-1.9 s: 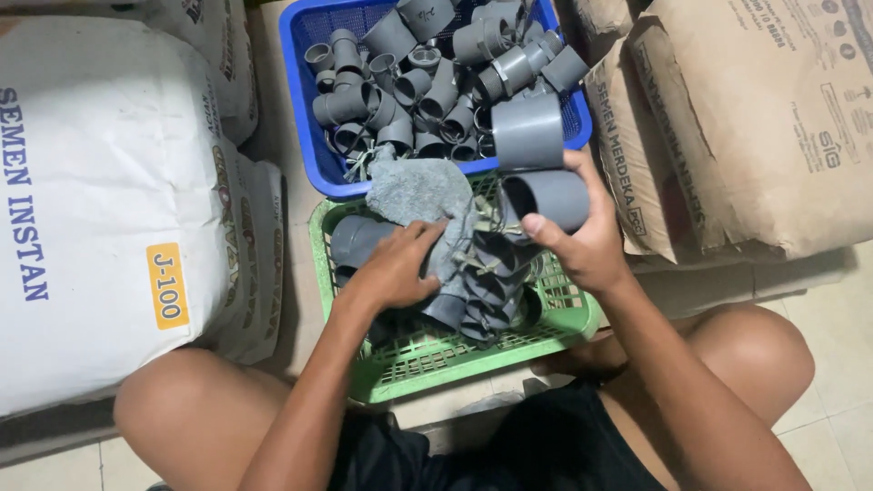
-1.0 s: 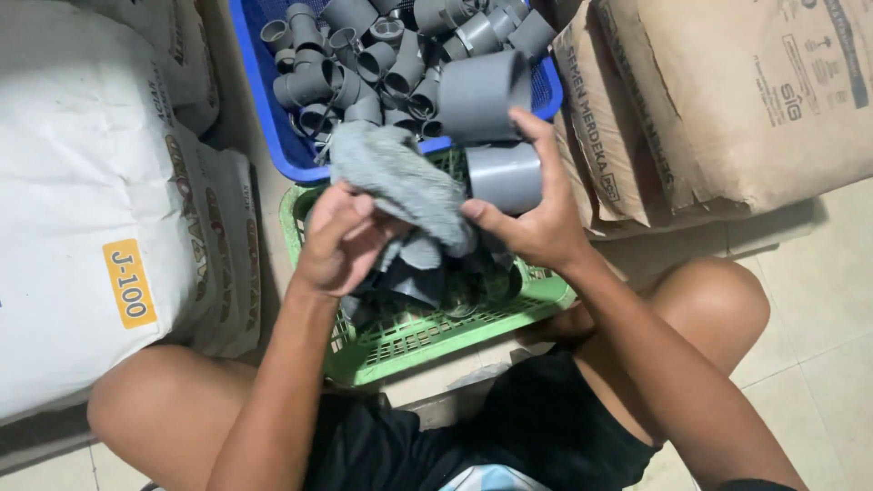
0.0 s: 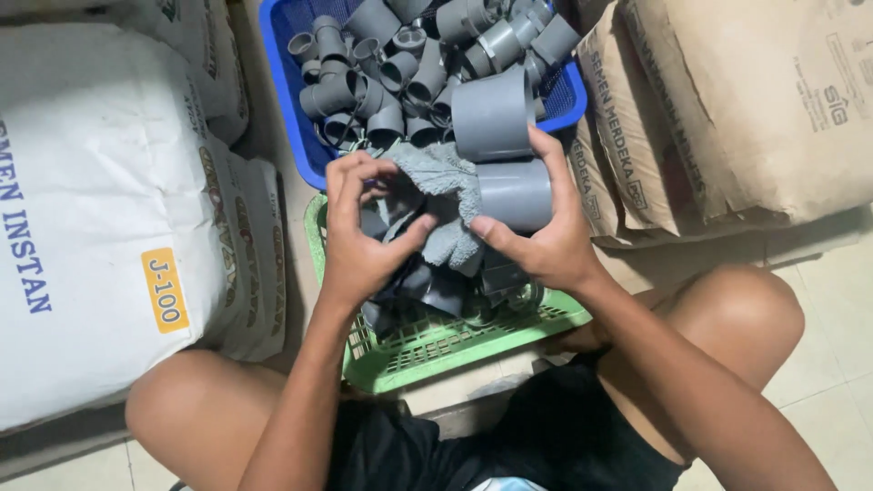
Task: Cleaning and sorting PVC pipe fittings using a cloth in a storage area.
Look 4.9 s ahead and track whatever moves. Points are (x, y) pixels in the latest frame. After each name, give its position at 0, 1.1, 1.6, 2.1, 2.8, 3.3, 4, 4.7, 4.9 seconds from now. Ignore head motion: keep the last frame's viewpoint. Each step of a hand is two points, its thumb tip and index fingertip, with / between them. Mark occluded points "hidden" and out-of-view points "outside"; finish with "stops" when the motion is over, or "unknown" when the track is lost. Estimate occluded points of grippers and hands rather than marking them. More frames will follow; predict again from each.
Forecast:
grey-blue cleaning cloth: (439, 198) (433, 285) (444, 278) (448, 205) (477, 229) (468, 246) (537, 262) (492, 288) (504, 247)
string-tied bunch of large grey PVC couplings: (498, 194) (465, 234) (480, 217) (550, 178) (545, 190) (536, 192) (653, 86) (542, 172) (579, 135)
left hand: (441, 223)/(398, 164) (468, 267)/(440, 207) (447, 246)/(440, 184) (438, 224)/(435, 184) (477, 286)/(493, 262) (485, 247)/(469, 194) (521, 232)/(538, 216) (482, 238)/(478, 207) (494, 234)/(474, 153)
right hand: (464, 229)/(506, 130) (446, 286)/(467, 188) (455, 246)/(483, 158) (562, 142)/(579, 91) (557, 161)/(566, 110) (554, 163)/(557, 109) (748, 32)/outside (553, 148)/(564, 71) (609, 100)/(617, 40)

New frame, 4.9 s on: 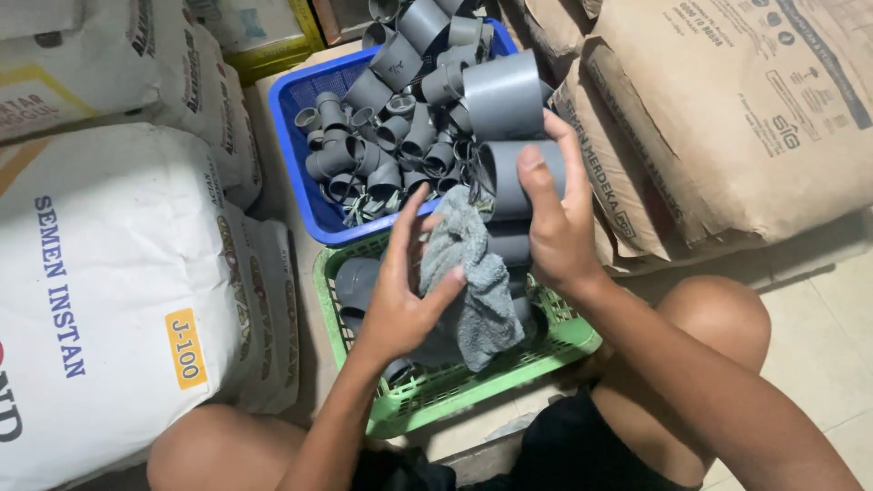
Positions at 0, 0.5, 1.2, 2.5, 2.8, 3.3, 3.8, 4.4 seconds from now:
grey-blue cleaning cloth: (471, 280) (450, 315) (440, 309) (418, 321) (419, 321) (415, 314) (412, 320) (416, 312)
string-tied bunch of large grey PVC couplings: (511, 184) (478, 217) (498, 215) (421, 245) (425, 249) (414, 238) (419, 236) (415, 225)
left hand: (460, 269)/(439, 205) (442, 276)/(438, 261) (449, 269)/(462, 253) (407, 230)/(416, 217) (446, 265)/(427, 218) (448, 268)/(399, 197) (459, 279)/(419, 207) (446, 252)/(395, 190)
right hand: (523, 157)/(532, 112) (479, 198)/(489, 150) (517, 173)/(519, 142) (456, 247)/(459, 211) (462, 256)/(454, 228) (473, 235)/(463, 226) (471, 232)/(461, 226) (443, 295)/(444, 211)

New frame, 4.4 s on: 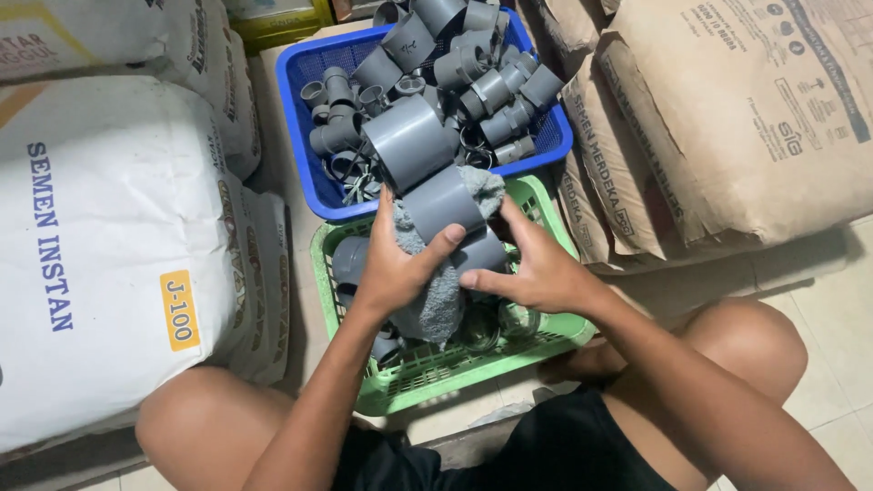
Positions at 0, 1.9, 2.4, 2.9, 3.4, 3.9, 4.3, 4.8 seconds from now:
grey-blue cleaning cloth: (434, 293) (491, 187) (497, 187) (533, 186) (495, 226) (476, 228) (493, 217) (535, 191)
string-tied bunch of large grey PVC couplings: (439, 205) (479, 99) (481, 98) (513, 95) (432, 126) (414, 148) (422, 162) (386, 144)
right hand: (462, 278)/(468, 194) (483, 214)/(501, 177) (489, 203)/(508, 169) (524, 222)/(537, 185) (508, 260)/(515, 214) (473, 246)/(505, 158) (472, 243)/(503, 155) (628, 138)/(643, 59)

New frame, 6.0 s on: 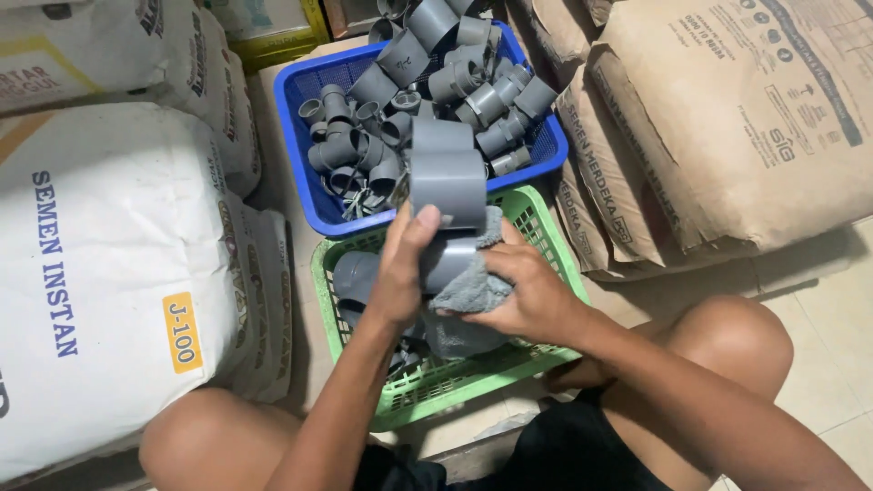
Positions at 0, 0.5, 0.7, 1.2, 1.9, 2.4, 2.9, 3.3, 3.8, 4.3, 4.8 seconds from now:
grey-blue cleaning cloth: (473, 284) (496, 267) (505, 247) (477, 267) (463, 288) (518, 237) (584, 256) (540, 274) (488, 307) (617, 264) (566, 275)
string-tied bunch of large grey PVC couplings: (447, 218) (456, 191) (440, 191) (401, 205) (418, 212) (460, 189) (434, 202) (423, 214) (428, 211) (558, 184) (484, 263)
left hand: (425, 205)/(429, 169) (458, 208)/(463, 182) (444, 175)/(425, 164) (347, 172)/(391, 169) (397, 188)/(371, 186) (501, 224)/(453, 173) (389, 180)/(439, 168) (380, 208)/(434, 188) (411, 196)/(401, 166) (454, 243)/(480, 229) (518, 327)/(496, 191)
right hand: (451, 320)/(452, 275) (502, 229)/(498, 256) (540, 200)/(521, 179) (501, 236)/(486, 196) (455, 289)/(463, 262) (486, 250)/(516, 141) (641, 249)/(605, 179) (557, 260)/(544, 170) (473, 309)/(469, 266) (648, 260)/(678, 170) (554, 292)/(537, 213)

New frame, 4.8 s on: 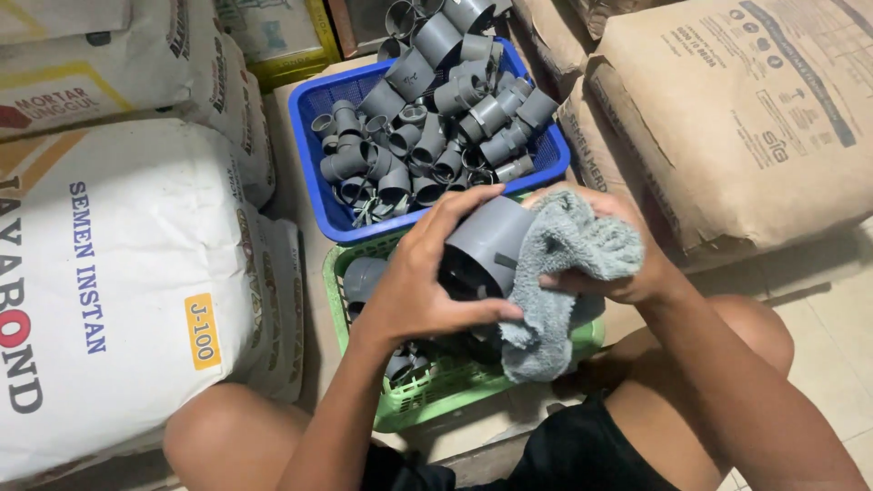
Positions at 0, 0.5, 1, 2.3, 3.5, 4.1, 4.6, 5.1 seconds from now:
grey-blue cleaning cloth: (562, 273) (580, 201) (467, 299) (533, 273) (585, 182) (613, 170) (458, 274) (454, 274)
string-tied bunch of large grey PVC couplings: (484, 259) (480, 256) (395, 224) (357, 225) (489, 213) (490, 220) (417, 169) (411, 182)
left hand: (515, 316)/(495, 191) (503, 259)/(479, 207) (353, 209)/(390, 184) (223, 198)/(300, 152) (526, 286)/(514, 237) (495, 265)/(501, 234) (413, 258)/(443, 244) (414, 228)/(445, 214)
right hand: (550, 289)/(534, 215) (595, 166)/(596, 146) (453, 334)/(442, 291) (586, 257)/(555, 230) (522, 206)/(528, 237) (661, 118)/(603, 110) (533, 243)/(506, 208) (481, 266)/(492, 245)

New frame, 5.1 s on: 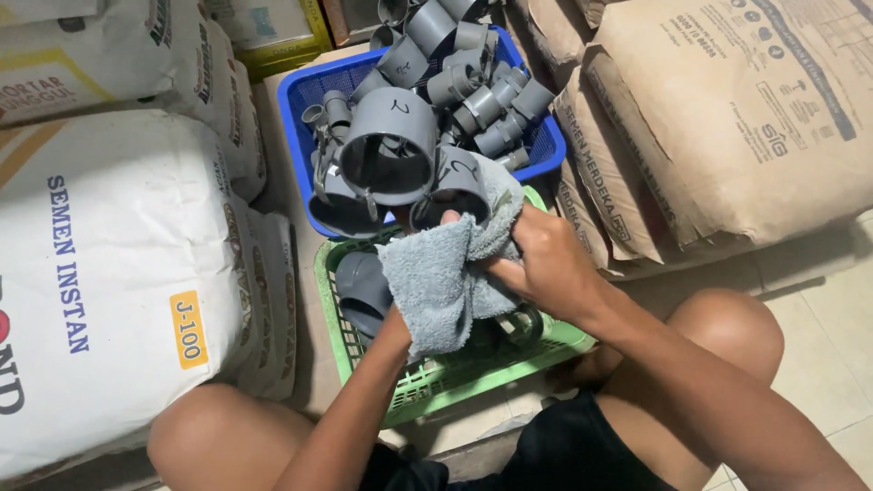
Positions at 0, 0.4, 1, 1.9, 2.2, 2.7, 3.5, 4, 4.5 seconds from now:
grey-blue cleaning cloth: (447, 266) (444, 270) (431, 280) (457, 306) (500, 260) (612, 160) (607, 154) (453, 187) (549, 171)
string-tied bunch of large grey PVC couplings: (402, 170) (389, 168) (377, 168) (385, 200) (405, 185) (495, 151) (463, 243) (398, 226) (466, 252)
left hand: (406, 219)/(439, 203) (387, 238)/(422, 217) (360, 236)/(391, 211) (336, 182)/(371, 159) (362, 189)/(394, 161) (530, 265)/(535, 189) (479, 267)/(436, 199) (341, 208)/(399, 153) (425, 206)/(460, 180)
right hand: (476, 258)/(487, 236) (479, 247)/(484, 244) (478, 260)/(456, 221) (473, 333)/(466, 216) (486, 293)/(505, 206) (515, 211)/(525, 168) (693, 130)/(668, 116) (502, 279)/(472, 232) (601, 242)/(583, 193)

